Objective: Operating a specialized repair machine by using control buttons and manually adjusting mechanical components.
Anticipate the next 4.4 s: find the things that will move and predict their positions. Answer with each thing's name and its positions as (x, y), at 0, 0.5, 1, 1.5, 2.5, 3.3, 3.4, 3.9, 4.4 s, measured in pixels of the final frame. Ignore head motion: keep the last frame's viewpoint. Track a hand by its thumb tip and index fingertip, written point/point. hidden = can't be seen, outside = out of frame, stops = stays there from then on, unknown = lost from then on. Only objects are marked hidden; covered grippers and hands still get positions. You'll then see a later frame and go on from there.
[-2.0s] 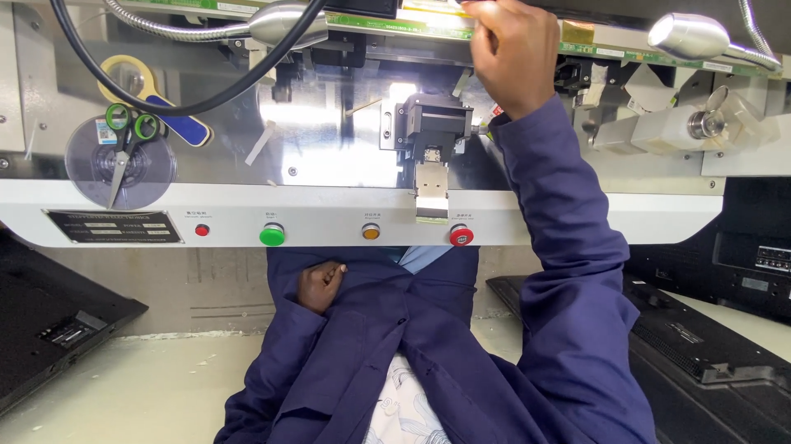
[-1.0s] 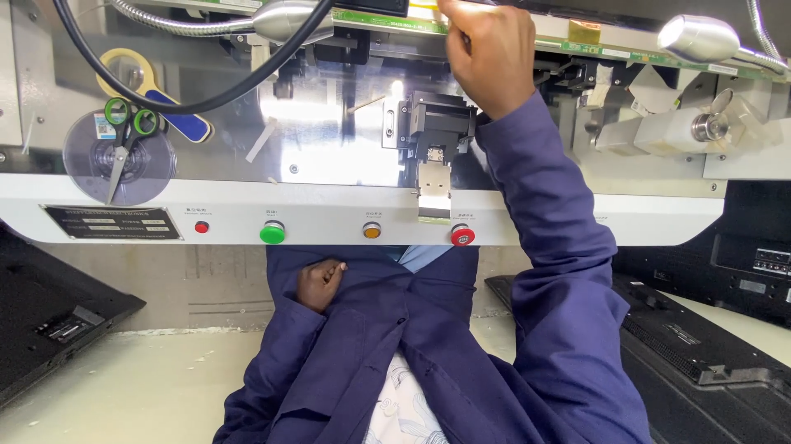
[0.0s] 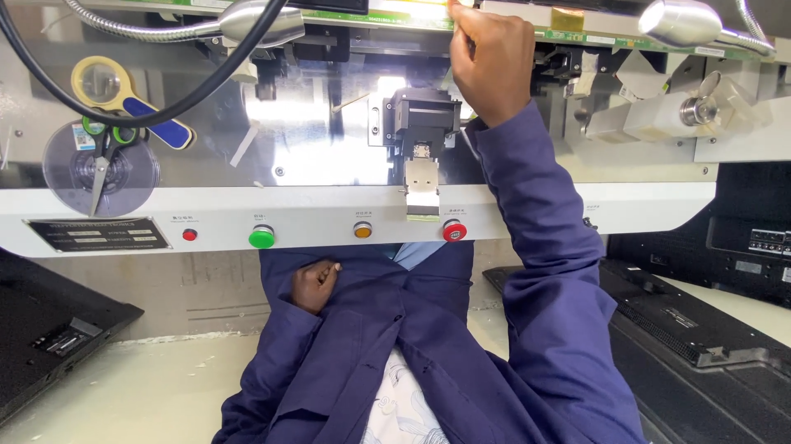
right hand: (468, 27)/(451, 10) (482, 26)/(465, 12) (452, 19)/(449, 31) (461, 19)/(450, 13) (488, 12)/(467, 13) (498, 3)/(519, 31) (493, 2)/(508, 28) outside/(501, 19) (491, 1)/(485, 12)

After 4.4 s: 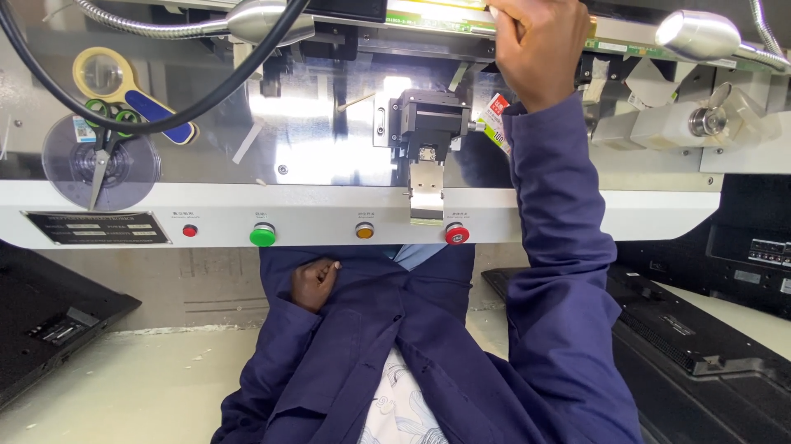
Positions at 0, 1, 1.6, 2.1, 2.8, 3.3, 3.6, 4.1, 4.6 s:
right hand: (503, 6)/(497, 17) (495, 18)/(474, 13) (454, 6)/(436, 4) (458, 3)/outside (456, 2)/(450, 10) (457, 2)/(445, 10) (451, 6)/(432, 0) (498, 18)/outside (503, 18)/(480, 9)

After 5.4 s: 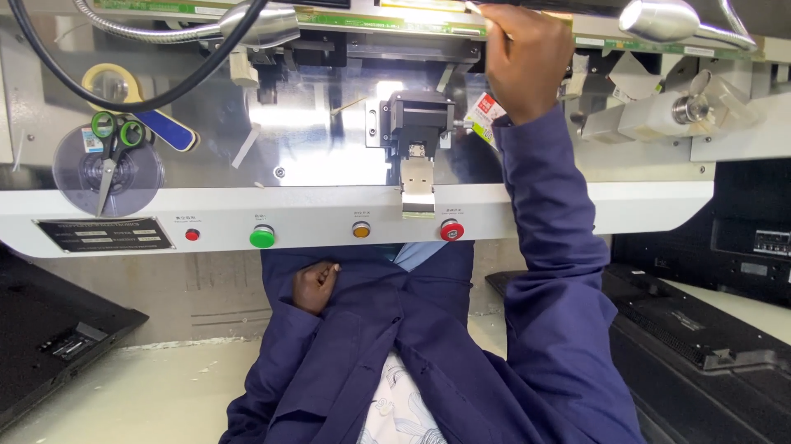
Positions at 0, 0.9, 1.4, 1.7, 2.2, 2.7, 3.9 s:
wooden cotton swab: (477, 11) (706, 126) (705, 124) (707, 120) (554, 63) (444, 2) outside
right hand: (499, 20)/(479, 9) (709, 135)/(710, 110) (707, 132)/(710, 109) (712, 131)/(716, 108) (562, 73)/(558, 47) (463, 13)/(444, 5) (455, 4)/outside

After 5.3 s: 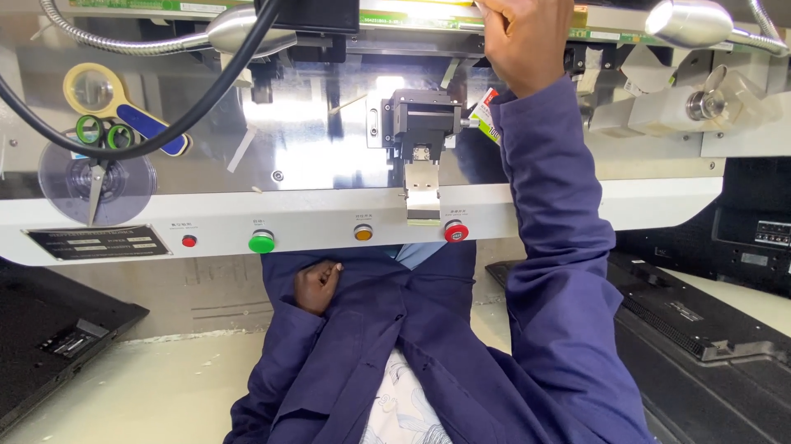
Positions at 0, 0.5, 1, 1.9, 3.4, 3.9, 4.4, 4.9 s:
right hand: (493, 1)/(482, 7) (492, 1)/(479, 5) outside outside (496, 8)/outside (474, 9)/outside (465, 4)/outside (453, 6)/outside

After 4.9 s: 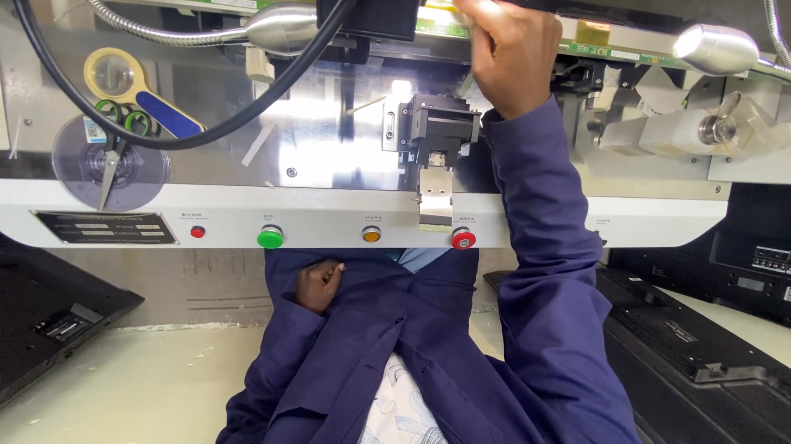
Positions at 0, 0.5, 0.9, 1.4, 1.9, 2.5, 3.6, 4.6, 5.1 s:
wooden cotton swab: hidden hidden (716, 133) (737, 147) (595, 77) (463, 8) hidden hidden hidden
right hand: (483, 17)/(458, 6) (497, 15)/outside (715, 138)/(708, 111) (743, 157)/(743, 133) (608, 85)/(602, 61) (484, 23)/(468, 8) (472, 15)/(446, 6) (512, 29)/(522, 58) (483, 31)/(488, 66)

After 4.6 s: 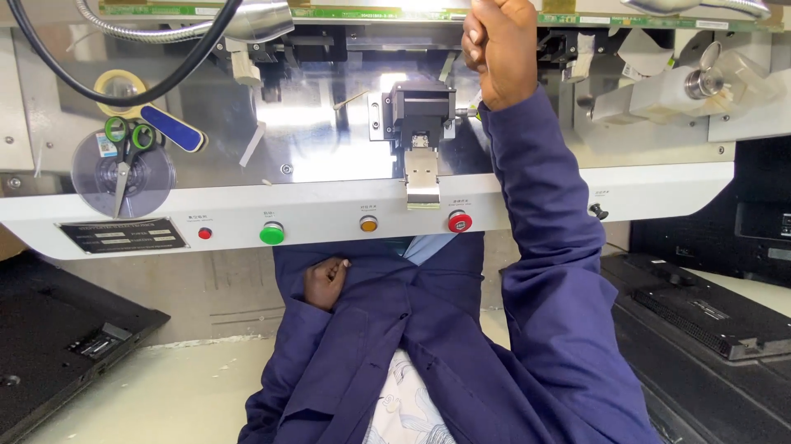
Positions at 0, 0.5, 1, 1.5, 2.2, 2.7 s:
wooden cotton swab: hidden hidden (476, 30) (543, 162) stops
left hand: (345, 261)/(345, 268) (345, 262)/(344, 272) (346, 262)/(347, 268) (366, 275)/(368, 272) (396, 191)/(404, 167) (405, 174)/(413, 166)
right hand: (475, 4)/(487, 30) (446, 8)/(454, 41) (482, 36)/(478, 49) (547, 165)/(544, 148) (454, 181)/(453, 168) (433, 165)/(428, 162)

